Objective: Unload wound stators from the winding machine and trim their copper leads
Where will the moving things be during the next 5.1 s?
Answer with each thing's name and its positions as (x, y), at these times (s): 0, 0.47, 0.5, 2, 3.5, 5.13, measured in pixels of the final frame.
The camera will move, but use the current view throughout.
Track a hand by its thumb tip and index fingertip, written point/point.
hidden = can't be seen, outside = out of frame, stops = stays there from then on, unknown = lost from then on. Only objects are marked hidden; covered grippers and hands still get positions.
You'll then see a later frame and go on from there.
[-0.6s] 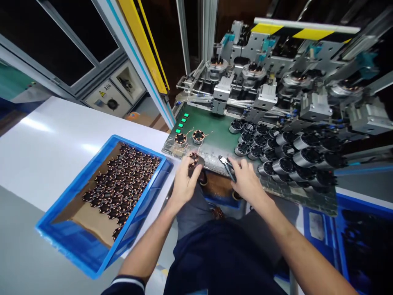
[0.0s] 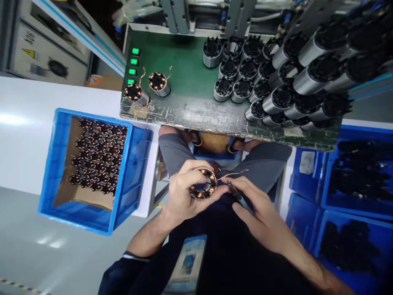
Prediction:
blue-handled wire cutters: (235, 193) (239, 202) (238, 202) (252, 206) (254, 202) hidden
copper-wound stator: (203, 184) (205, 195) (204, 195) (226, 200) (233, 193) (219, 208)
left hand: (226, 190)/(204, 187) (227, 198)/(204, 202) (226, 198)/(203, 202) (246, 227)/(248, 209) (249, 213)/(235, 194) (220, 224)/(222, 196)
right hand: (233, 202)/(222, 181) (231, 205)/(220, 185) (230, 205)/(219, 185) (234, 213)/(231, 200) (262, 200)/(238, 187) unknown

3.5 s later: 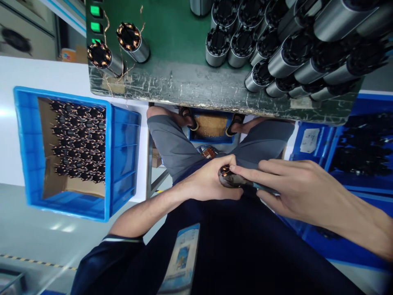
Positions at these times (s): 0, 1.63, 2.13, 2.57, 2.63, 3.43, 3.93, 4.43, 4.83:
blue-handled wire cutters: (252, 184) hidden hidden hidden (224, 151) (231, 171) (218, 173) (229, 177) (216, 155)
copper-wound stator: (229, 176) (212, 193) (79, 203) (91, 195) hidden hidden hidden hidden hidden
copper-wound stator: (104, 58) (104, 58) (104, 58) (104, 58) (104, 58) (72, 87) (172, 181) (188, 177) (204, 172)
left hand: (247, 196)/(231, 177) (215, 209)/(217, 179) (88, 200)/(77, 199) (86, 189)/(89, 191) (77, 185)/(71, 184) (42, 82)/(79, 95) (207, 182)/(174, 185) (215, 178)/(190, 177) (222, 179)/(211, 163)

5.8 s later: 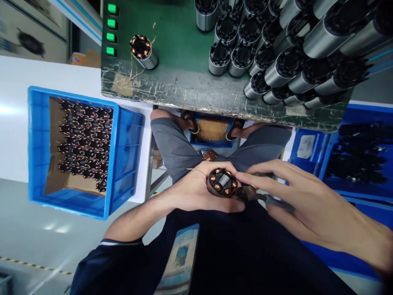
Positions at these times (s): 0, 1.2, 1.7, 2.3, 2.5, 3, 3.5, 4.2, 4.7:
blue-handled wire cutters: (255, 195) (252, 185) (256, 180) (255, 182) (253, 175) (229, 167) (180, 180) (183, 177) (186, 175)
copper-wound stator: (222, 184) (233, 181) (237, 180) (239, 181) (235, 175) (221, 185) (65, 206) (105, 200) (108, 199)
left hand: (245, 216)/(236, 190) (252, 198)/(239, 185) (253, 195)/(247, 181) (254, 198)/(240, 184) (253, 193)/(242, 186) (219, 204)/(218, 164) (76, 205)/(53, 205) (109, 201)/(100, 200) (112, 202)/(102, 198)
right hand: (271, 196)/(238, 176) (260, 184)/(235, 165) (262, 183)/(239, 161) (261, 180)/(236, 163) (253, 180)/(232, 160) (226, 191)/(219, 177) (179, 185)/(181, 186) (177, 187)/(186, 183) (181, 185)/(186, 182)

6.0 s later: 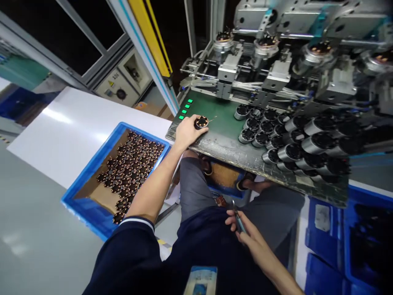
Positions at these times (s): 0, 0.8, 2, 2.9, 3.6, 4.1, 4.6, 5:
blue-handled wire cutters: (238, 219) (253, 212) (231, 195) (275, 244) (273, 242) (280, 247) (274, 234) (273, 233)
copper-wound stator: (201, 124) (226, 197) (226, 205) (244, 225) (247, 224) (254, 228) (254, 224) (257, 225)
left hand: (210, 129)/(202, 116) (247, 206)/(233, 184) (236, 212)/(229, 196) (262, 255)/(255, 233) (269, 250)/(249, 223) (279, 256)/(259, 228) (270, 241)/(255, 220) (271, 241)/(256, 222)
right hand: (237, 235)/(226, 213) (251, 226)/(242, 199) (231, 199)/(224, 203) (284, 247)/(257, 220) (276, 243)/(253, 218) (283, 246)/(260, 225) (276, 235)/(259, 210) (277, 233)/(259, 211)

